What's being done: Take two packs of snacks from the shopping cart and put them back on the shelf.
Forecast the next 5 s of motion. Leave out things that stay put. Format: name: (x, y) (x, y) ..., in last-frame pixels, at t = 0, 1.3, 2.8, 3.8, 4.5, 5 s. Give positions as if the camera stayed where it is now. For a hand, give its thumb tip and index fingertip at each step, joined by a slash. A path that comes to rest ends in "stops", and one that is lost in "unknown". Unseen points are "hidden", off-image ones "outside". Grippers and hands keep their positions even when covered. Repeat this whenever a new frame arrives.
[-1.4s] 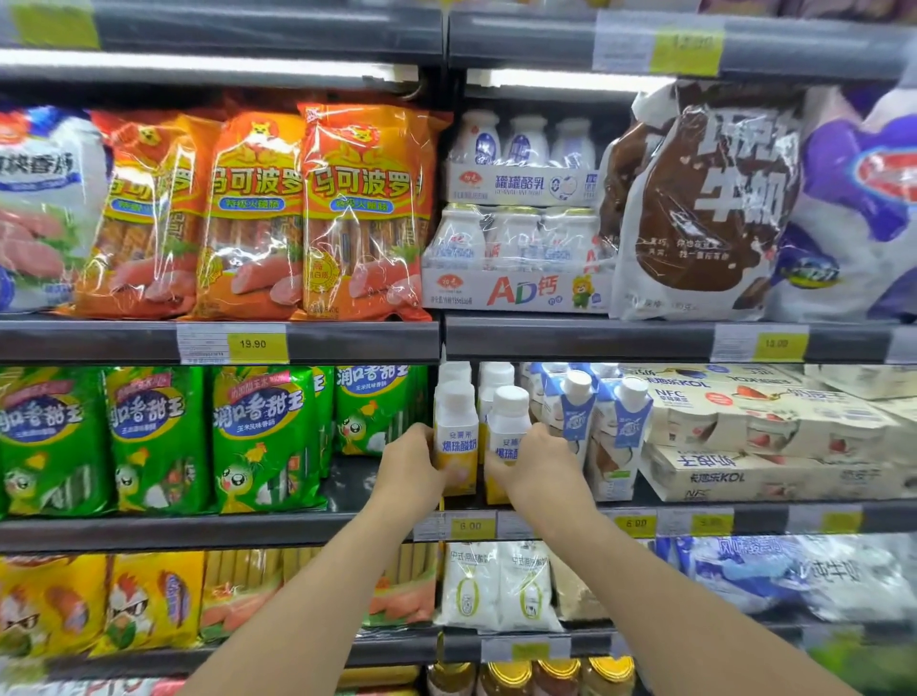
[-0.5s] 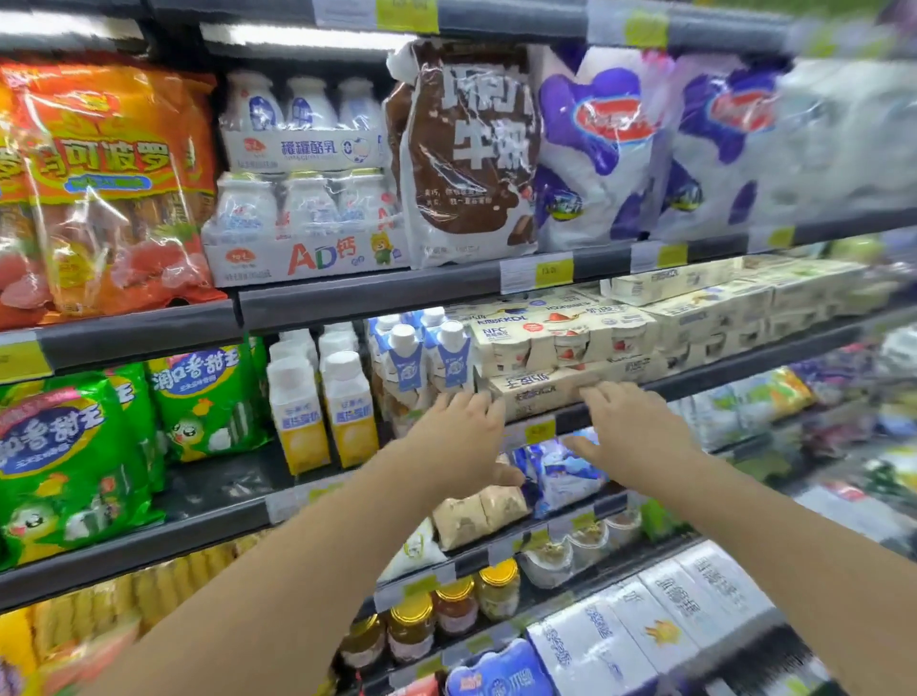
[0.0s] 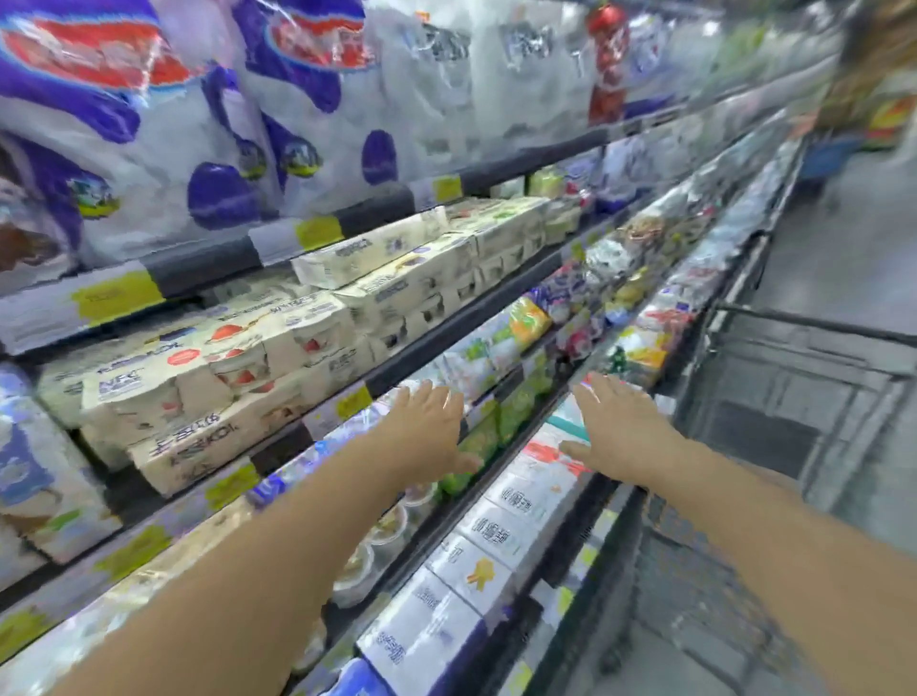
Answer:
green corn sausage pack: hidden (719, 425) (708, 495) (707, 495) (733, 360) (681, 320)
green corn sausage pack: hidden (751, 446) (745, 523) (756, 522) (813, 372) (745, 318)
left hand: (493, 455)/(470, 380) (737, 453)/(717, 434) (719, 499)/(693, 494) (722, 499)/(705, 497) (751, 359)/(738, 361) (702, 312)/(683, 315)
right hand: (566, 438)/(586, 376) (794, 451)/(815, 441) (743, 512)/(759, 525) (744, 510)/(756, 517) (803, 360)/(807, 368) (754, 302)/(740, 302)

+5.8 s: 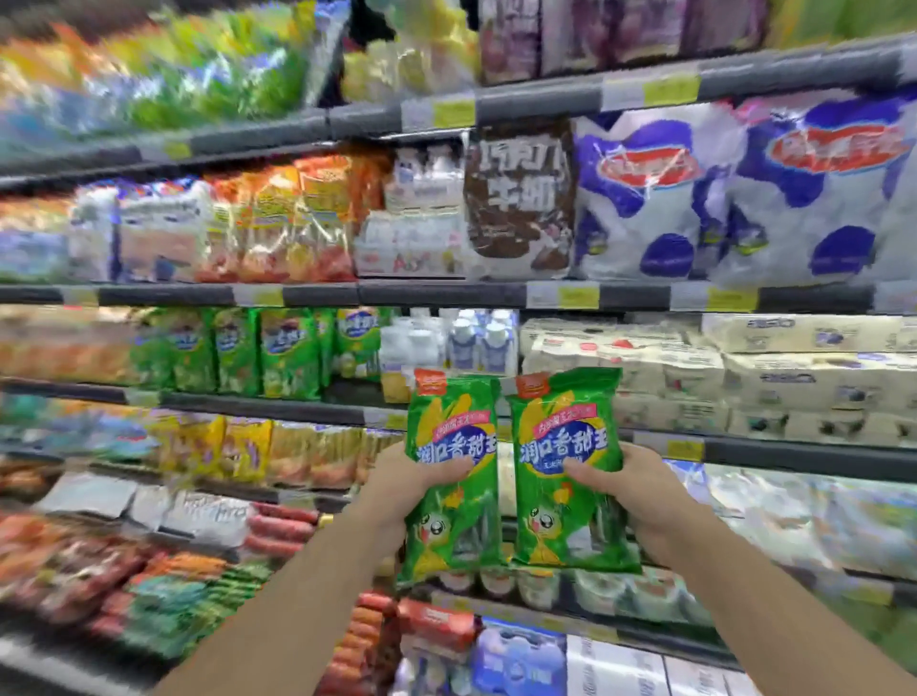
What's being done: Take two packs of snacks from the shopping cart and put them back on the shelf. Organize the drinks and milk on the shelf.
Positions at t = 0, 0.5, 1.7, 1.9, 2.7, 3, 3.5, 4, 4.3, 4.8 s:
green corn sausage pack: (451, 476) (306, 430) (350, 340) (350, 340) hidden hidden hidden hidden hidden hidden
green corn sausage pack: (569, 472) (390, 422) (352, 410) (352, 410) (333, 356) stops
left hand: (467, 471)/(455, 458) (317, 413)/(310, 415) (330, 372)/(340, 347) (331, 372)/(341, 360) (325, 415)/(311, 390) (325, 415)/(309, 390) (333, 398)/(312, 391) (399, 388)/(382, 362) (404, 386)/(383, 372) (396, 387)/(376, 368)
right hand: (549, 467)/(557, 458) (382, 420)/(392, 414) (342, 411)/(364, 406) (341, 408)/(364, 404) (326, 337)/(363, 335) (335, 366)/(360, 358) (357, 390)/(370, 387) (411, 395)/(430, 404) (412, 394)/(432, 410) (421, 399)/(442, 404)

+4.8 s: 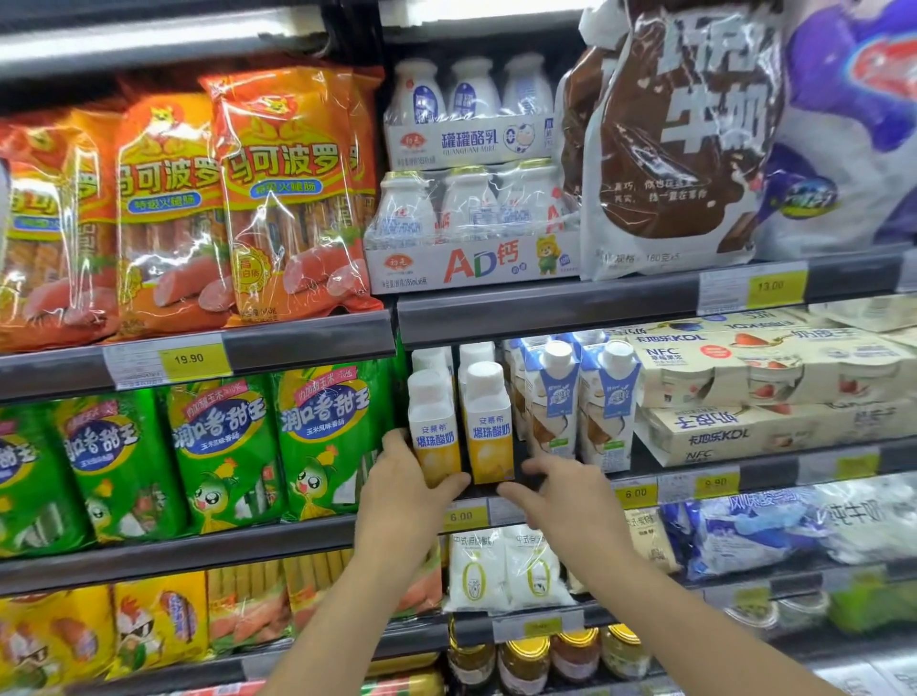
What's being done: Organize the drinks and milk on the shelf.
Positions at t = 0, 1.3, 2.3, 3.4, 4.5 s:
left hand: (459, 466)/(412, 441) (569, 437)/(527, 396) (570, 444)/(534, 413) (508, 474)/(469, 453) (460, 460)/(423, 473)
right hand: (506, 478)/(528, 474) (597, 452)/(622, 460) (595, 441)/(633, 452) (599, 452)/(629, 443) (593, 452)/(621, 456)

